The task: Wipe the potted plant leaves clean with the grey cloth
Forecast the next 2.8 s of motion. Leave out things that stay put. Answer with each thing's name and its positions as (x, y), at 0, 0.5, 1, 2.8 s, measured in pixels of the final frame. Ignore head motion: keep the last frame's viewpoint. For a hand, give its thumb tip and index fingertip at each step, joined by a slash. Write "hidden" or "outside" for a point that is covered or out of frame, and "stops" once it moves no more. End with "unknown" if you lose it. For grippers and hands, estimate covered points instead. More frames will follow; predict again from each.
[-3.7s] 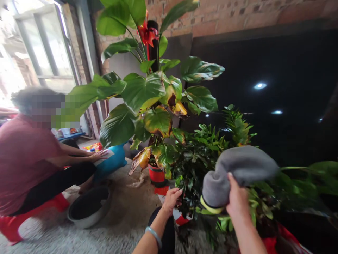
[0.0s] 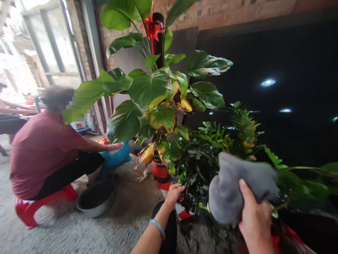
grey cloth with yellow underside: (238, 187) (173, 201) (219, 212) (190, 220)
right hand: (236, 180)/(235, 185) (175, 185)/(174, 183) (223, 191)/(223, 194) (198, 221)/(198, 220)

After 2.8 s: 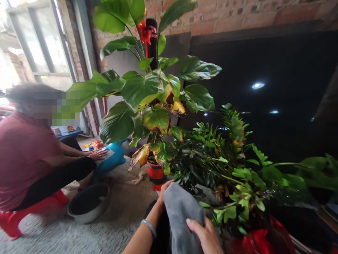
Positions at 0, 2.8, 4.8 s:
grey cloth with yellow underside: (184, 217) (218, 198) hidden

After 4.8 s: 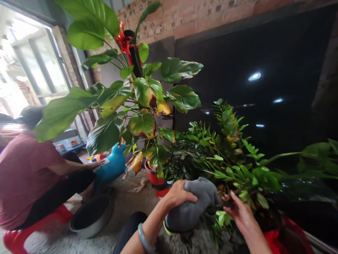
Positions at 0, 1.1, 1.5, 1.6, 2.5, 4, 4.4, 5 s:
grey cloth with yellow underside: hidden (199, 207) (189, 230) (188, 218) (181, 208) (171, 173) (166, 165) (176, 172)

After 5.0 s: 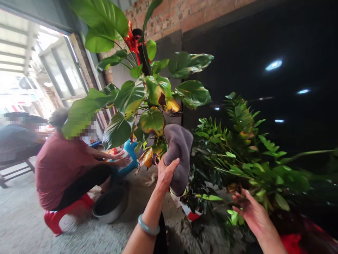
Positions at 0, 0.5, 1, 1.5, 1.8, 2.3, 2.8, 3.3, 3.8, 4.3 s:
grey cloth with yellow underside: (187, 168) (197, 175) (207, 163) (206, 183) (200, 192) (201, 179) (203, 174) (205, 163) (203, 164) (200, 159)
right hand: (241, 192)/(243, 191) (239, 192)/(242, 193) (241, 193)/(243, 192) (235, 197)/(240, 197) (235, 190)/(241, 191) (235, 188)/(239, 191) (235, 189)/(239, 192) (233, 188)/(237, 196) (232, 187)/(238, 193) (229, 189)/(236, 194)

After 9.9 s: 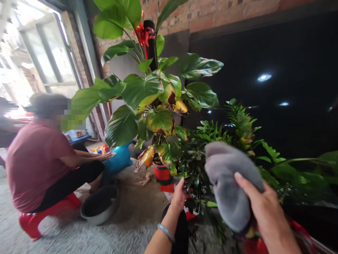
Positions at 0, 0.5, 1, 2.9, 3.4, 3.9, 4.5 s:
grey cloth with yellow underside: (231, 185) (237, 193) (230, 199) (194, 202) (196, 206) (200, 202) (209, 199)
left hand: (185, 176)/(188, 181) (192, 183)/(189, 184) (191, 185)/(189, 183) unknown
right hand: (232, 173)/(232, 173) (236, 178)/(235, 178) (234, 185)/(233, 182) (193, 187)/(193, 185) (196, 190)/(195, 188) (204, 190)/(201, 187) (213, 183)/(208, 184)

